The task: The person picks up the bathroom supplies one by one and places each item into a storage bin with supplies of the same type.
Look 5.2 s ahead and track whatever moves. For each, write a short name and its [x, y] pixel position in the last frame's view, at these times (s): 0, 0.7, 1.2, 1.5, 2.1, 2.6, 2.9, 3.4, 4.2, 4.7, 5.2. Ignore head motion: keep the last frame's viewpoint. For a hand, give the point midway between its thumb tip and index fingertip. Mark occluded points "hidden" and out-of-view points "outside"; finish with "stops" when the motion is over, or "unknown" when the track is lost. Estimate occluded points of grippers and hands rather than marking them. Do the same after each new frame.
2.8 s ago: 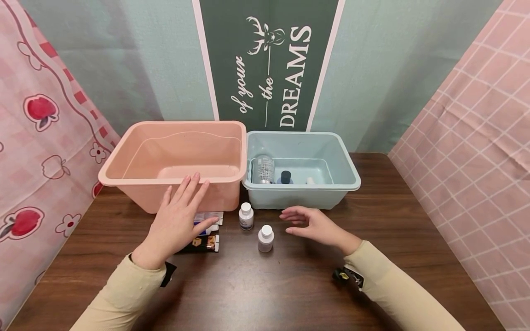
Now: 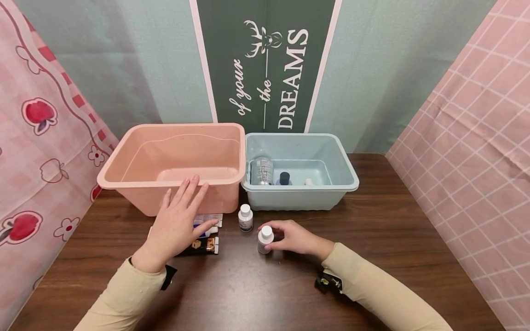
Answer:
small white plastic bottle with white cap: [266, 240] [267, 235] [267, 231] [268, 229] [269, 221] [270, 218] [272, 217] [276, 216] [281, 215] [285, 215] [291, 214]
right hand: [266, 242] [268, 237] [268, 233] [269, 230] [270, 224] [271, 219] [273, 219] [276, 218] [282, 217] [286, 216] [293, 215]

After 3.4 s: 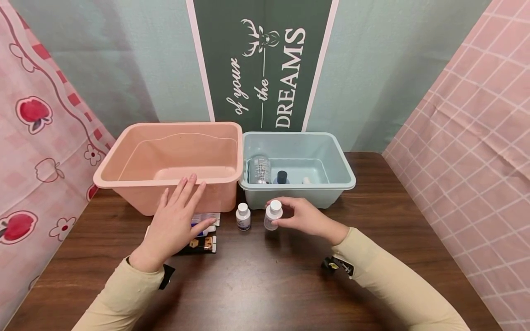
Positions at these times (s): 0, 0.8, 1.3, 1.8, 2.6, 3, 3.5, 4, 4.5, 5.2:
small white plastic bottle with white cap: [273, 215] [278, 214] [282, 214] [289, 212] [301, 211] [307, 211] [314, 211] [320, 211] [325, 209] [331, 204]
right hand: [274, 217] [279, 216] [283, 215] [290, 213] [304, 212] [311, 212] [317, 211] [324, 210] [331, 210] [337, 205]

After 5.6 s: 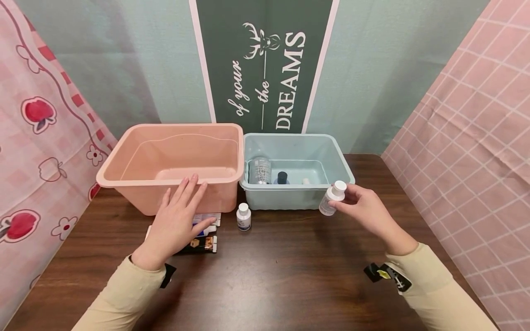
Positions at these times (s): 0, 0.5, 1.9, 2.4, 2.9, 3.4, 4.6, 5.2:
small white plastic bottle with white cap: [332, 199] [333, 194] [336, 180] [335, 177] [333, 172] [330, 170] [329, 165] [326, 162]
right hand: [339, 200] [338, 195] [341, 180] [340, 177] [339, 172] [336, 170] [334, 163] [332, 161]

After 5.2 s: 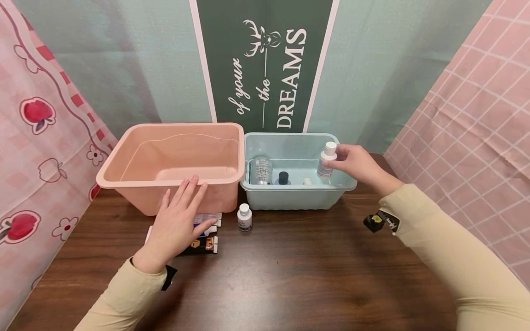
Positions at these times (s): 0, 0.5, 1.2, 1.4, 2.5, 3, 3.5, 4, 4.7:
small white plastic bottle with white cap: [327, 160] [325, 154] [323, 149] [322, 148] [321, 142] [319, 140] [317, 138] [318, 136] [316, 132]
right hand: [332, 160] [331, 155] [328, 149] [327, 148] [326, 142] [323, 140] [321, 137] [322, 134] [321, 131]

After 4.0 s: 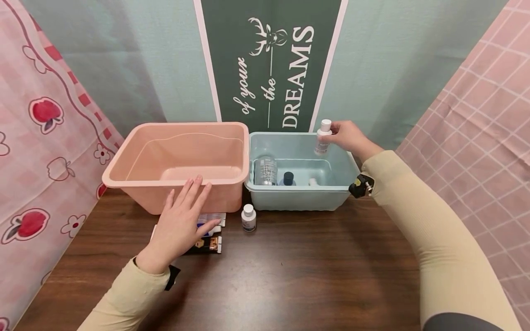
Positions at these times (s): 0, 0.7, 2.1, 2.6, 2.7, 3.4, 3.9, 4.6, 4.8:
small white plastic bottle with white cap: [324, 137] [322, 133] [321, 131] [322, 133] [322, 133] [318, 180] stops

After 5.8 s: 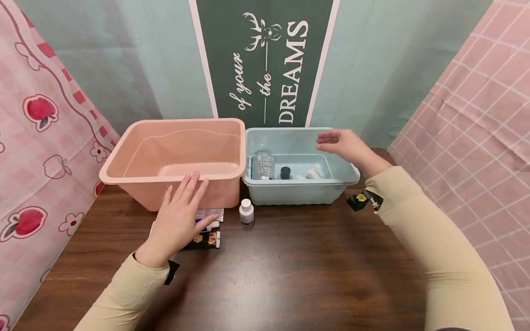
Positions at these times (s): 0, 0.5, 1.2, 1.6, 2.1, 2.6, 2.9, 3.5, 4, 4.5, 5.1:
right hand: [323, 141] [324, 147] [325, 156] [326, 159] [327, 163] [329, 165] [329, 168] [331, 172] [333, 179] [332, 188] [327, 197]

